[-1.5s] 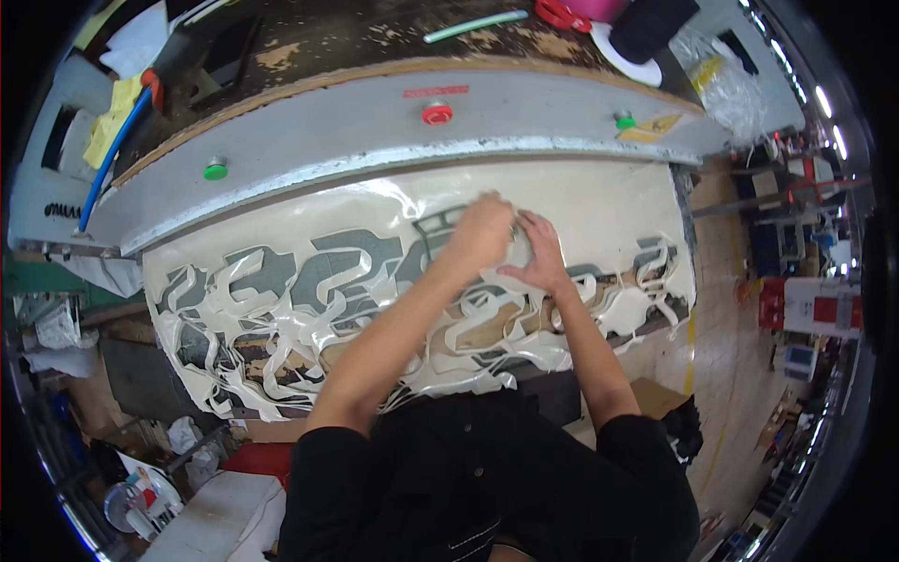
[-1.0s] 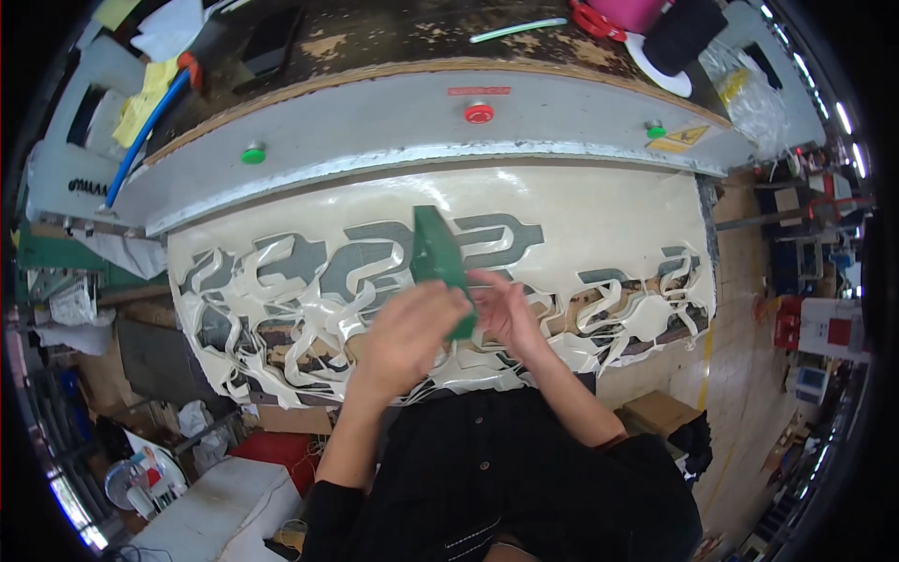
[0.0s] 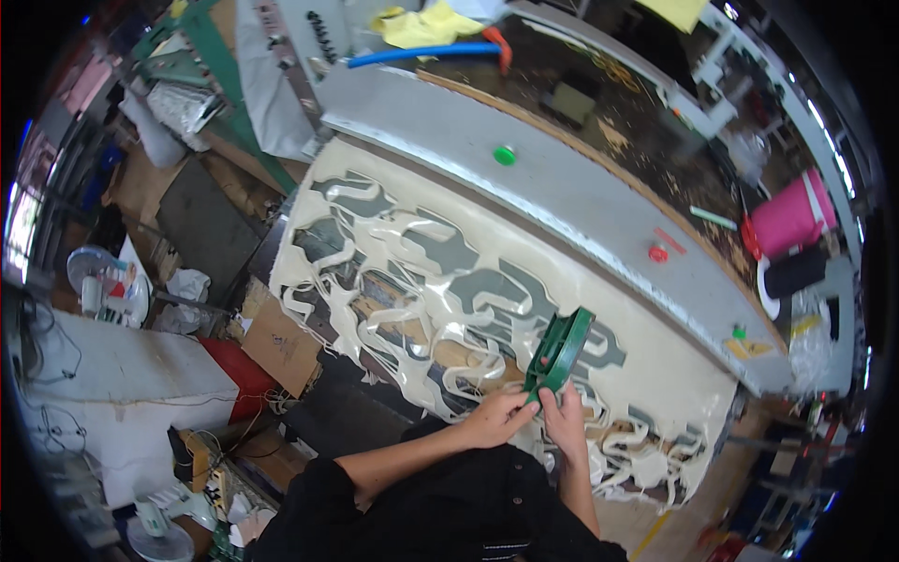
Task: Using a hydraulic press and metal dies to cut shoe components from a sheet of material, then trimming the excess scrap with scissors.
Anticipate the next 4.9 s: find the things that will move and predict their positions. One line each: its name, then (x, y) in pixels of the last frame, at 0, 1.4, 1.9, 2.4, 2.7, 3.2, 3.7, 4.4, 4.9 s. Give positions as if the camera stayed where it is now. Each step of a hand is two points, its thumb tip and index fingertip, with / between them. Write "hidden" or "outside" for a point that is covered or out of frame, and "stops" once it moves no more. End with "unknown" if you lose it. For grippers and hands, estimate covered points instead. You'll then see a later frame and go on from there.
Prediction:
green metal cutting die: (559, 353) (407, 377) (395, 373) (510, 368) (625, 378) (609, 377) (611, 379) (612, 384) (615, 385)
cream cut shoe piece: hidden (637, 345) (468, 268) hidden hidden hidden hidden hidden hidden
left hand: (535, 406)/(529, 409) (382, 414)/(384, 434) (367, 410)/(374, 433) (470, 409)/(469, 406) (594, 384)/(595, 377) (576, 376)/(581, 370) (582, 382)/(583, 371) (580, 386)/(586, 378) (583, 390)/(593, 374)
right hand: (542, 387)/(547, 363) (650, 345)/(659, 355) (482, 268)/(479, 271) (609, 345)/(610, 341) (663, 394)/(664, 390) (608, 406)/(621, 392) (612, 409)/(623, 396) (610, 414)/(626, 401) (610, 414)/(627, 402)

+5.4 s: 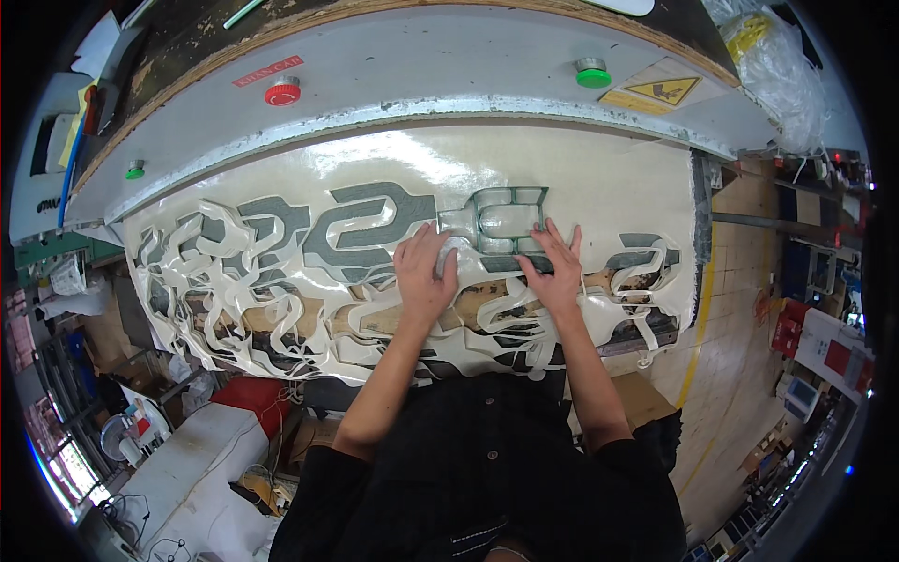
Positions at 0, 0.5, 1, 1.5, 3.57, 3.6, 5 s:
green metal cutting die: (497, 221) (497, 218) (473, 219) (474, 216) (487, 230) (487, 230) hidden
glossy cream sheet with cutouts: (407, 247) (407, 247) (407, 247) (407, 247) (407, 247) (407, 247) (415, 204)
sliding press cutting board: (386, 312) (386, 312) (386, 312) (386, 312) (386, 312) (386, 312) (408, 220)
left hand: (452, 252)/(446, 232) (452, 254)/(443, 227) (444, 266)/(427, 245) (444, 266)/(430, 243) (453, 278)/(441, 255) (450, 277)/(438, 254) (446, 266)/(434, 245)
right hand: (520, 255)/(532, 234) (520, 253)/(529, 232) (505, 251)/(510, 226) (496, 250)/(509, 222) (511, 267)/(527, 237) (508, 265)/(523, 235) (509, 247)/(522, 227)

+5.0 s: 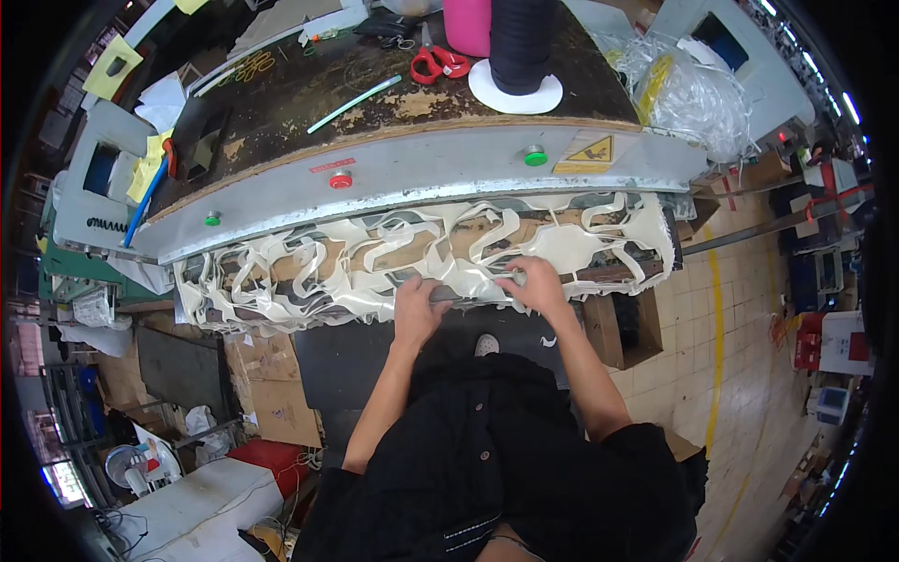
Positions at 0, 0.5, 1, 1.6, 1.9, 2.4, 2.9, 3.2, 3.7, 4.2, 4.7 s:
green metal cutting die: hidden hidden (466, 206) (459, 244) (404, 226) (489, 234) (498, 242) (495, 246) (495, 238) stops
glossy cream sheet with cutouts: (421, 256) (426, 246) (428, 254) (424, 292) stops
sliding press cutting board: (414, 256) (422, 241) (419, 260) (421, 320) stops
left hand: (448, 303)/(437, 285) (441, 285)/(430, 267) (446, 307)/(437, 298) (480, 273)/(470, 253) (412, 214)/(403, 209) (477, 223)/(475, 228) (475, 273)/(465, 258) (468, 277)/(460, 265) (469, 271)/(460, 260) stops
right hand: (496, 281)/(506, 265) (489, 281)/(500, 257) (504, 307)/(507, 292) (509, 255)/(511, 253) (503, 257)/(509, 247) (518, 249)/(522, 221) (531, 252)/(540, 225) (531, 255)/(535, 228) unknown

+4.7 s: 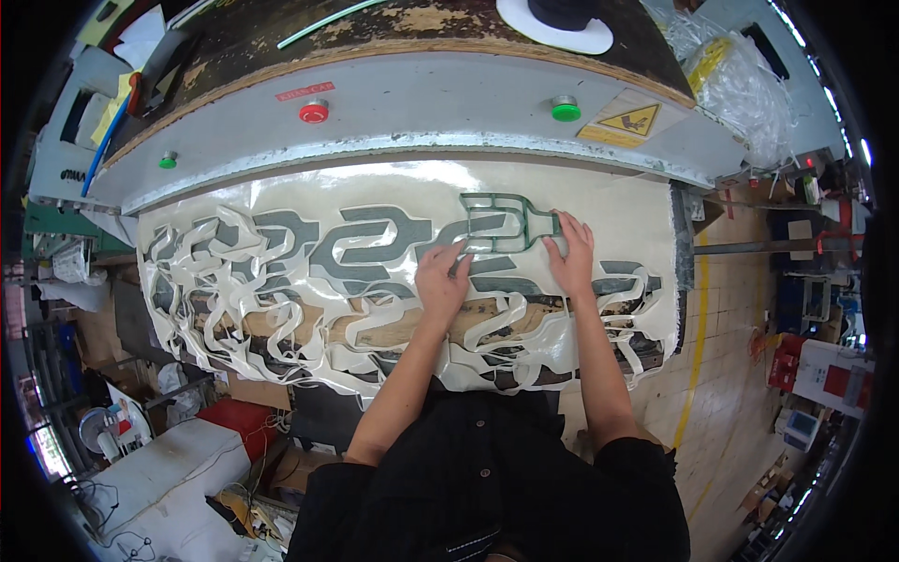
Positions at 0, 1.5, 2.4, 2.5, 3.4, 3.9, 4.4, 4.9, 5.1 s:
green metal cutting die: (506, 223) (500, 189) (500, 189) (500, 189) (500, 189) (478, 218) (427, 185) (579, 267) (575, 266)
glossy cream sheet with cutouts: (407, 273) (419, 260) (427, 235) (423, 234) (429, 273) stops
sliding press cutting board: (391, 326) (395, 294) (429, 240) (429, 239) (415, 332) stops
left hand: (470, 258)/(463, 242) (452, 322)/(442, 306) (431, 307)/(417, 287) (428, 304)/(414, 286) (486, 245)/(479, 228) (522, 244)/(523, 221) (419, 174)/(387, 135) (516, 254)/(515, 264) (515, 270)/(516, 284)

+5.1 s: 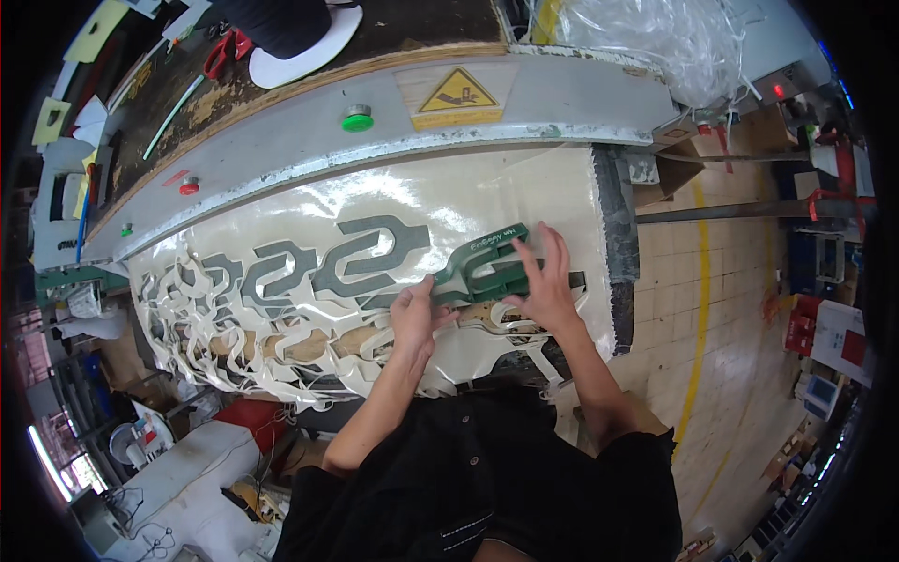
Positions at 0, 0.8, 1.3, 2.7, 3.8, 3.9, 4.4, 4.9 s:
green metal cutting die: (485, 267) (484, 293) (449, 301) (491, 228) (485, 235) stops
cream cut shoe piece: hidden (466, 281) (409, 283) hidden hidden hidden hidden hidden
left hand: (428, 273)/(436, 286) (467, 311)/(466, 287) (379, 267)/(394, 272) (476, 286)/(442, 251) (463, 285)/(431, 253) stops
right hand: (511, 293)/(513, 254) (473, 317)/(478, 303) (495, 302)/(492, 281) (523, 252)/(530, 229) (515, 262)/(518, 235) stops

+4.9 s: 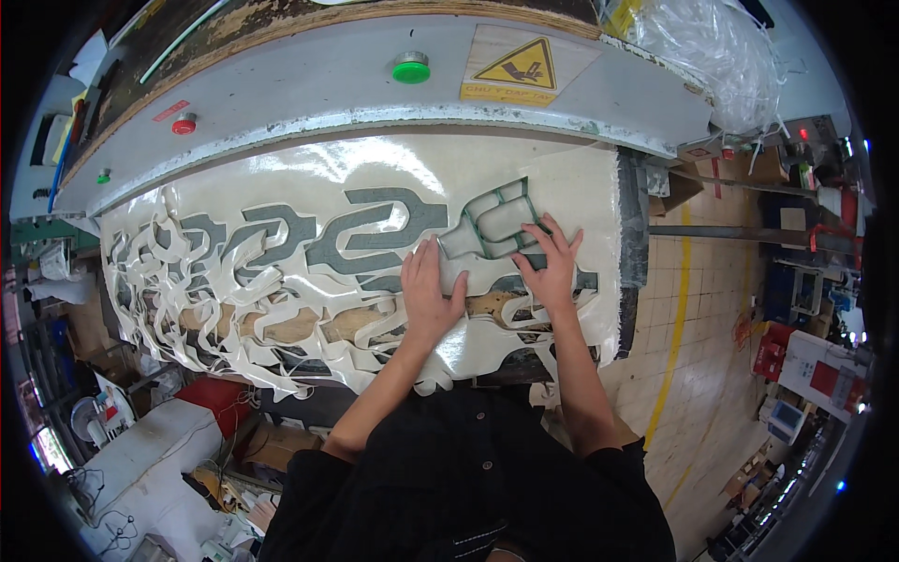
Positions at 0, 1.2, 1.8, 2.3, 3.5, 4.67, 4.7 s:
green metal cutting die: (492, 222) hidden hidden hidden (617, 211) (532, 196) (531, 197)
glossy cream sheet with cutouts: (365, 261) (363, 215) (362, 214) (357, 213) (368, 262) stops
sliding press cutting board: (351, 322) (380, 221) (346, 216) (349, 219) (347, 319) stops
left hand: (462, 274)/(433, 238) (410, 90)/(380, 116) (436, 283)/(414, 260) (439, 274)/(413, 262) (461, 282)/(438, 243) (503, 229)/(497, 217) (502, 227)/(495, 209)
right hand: (513, 255)/(523, 227) (482, 291)/(487, 272) (491, 294)/(503, 261) (494, 284)/(507, 263) (610, 222)/(621, 189) (555, 229)/(572, 215) (557, 227)/(574, 214)

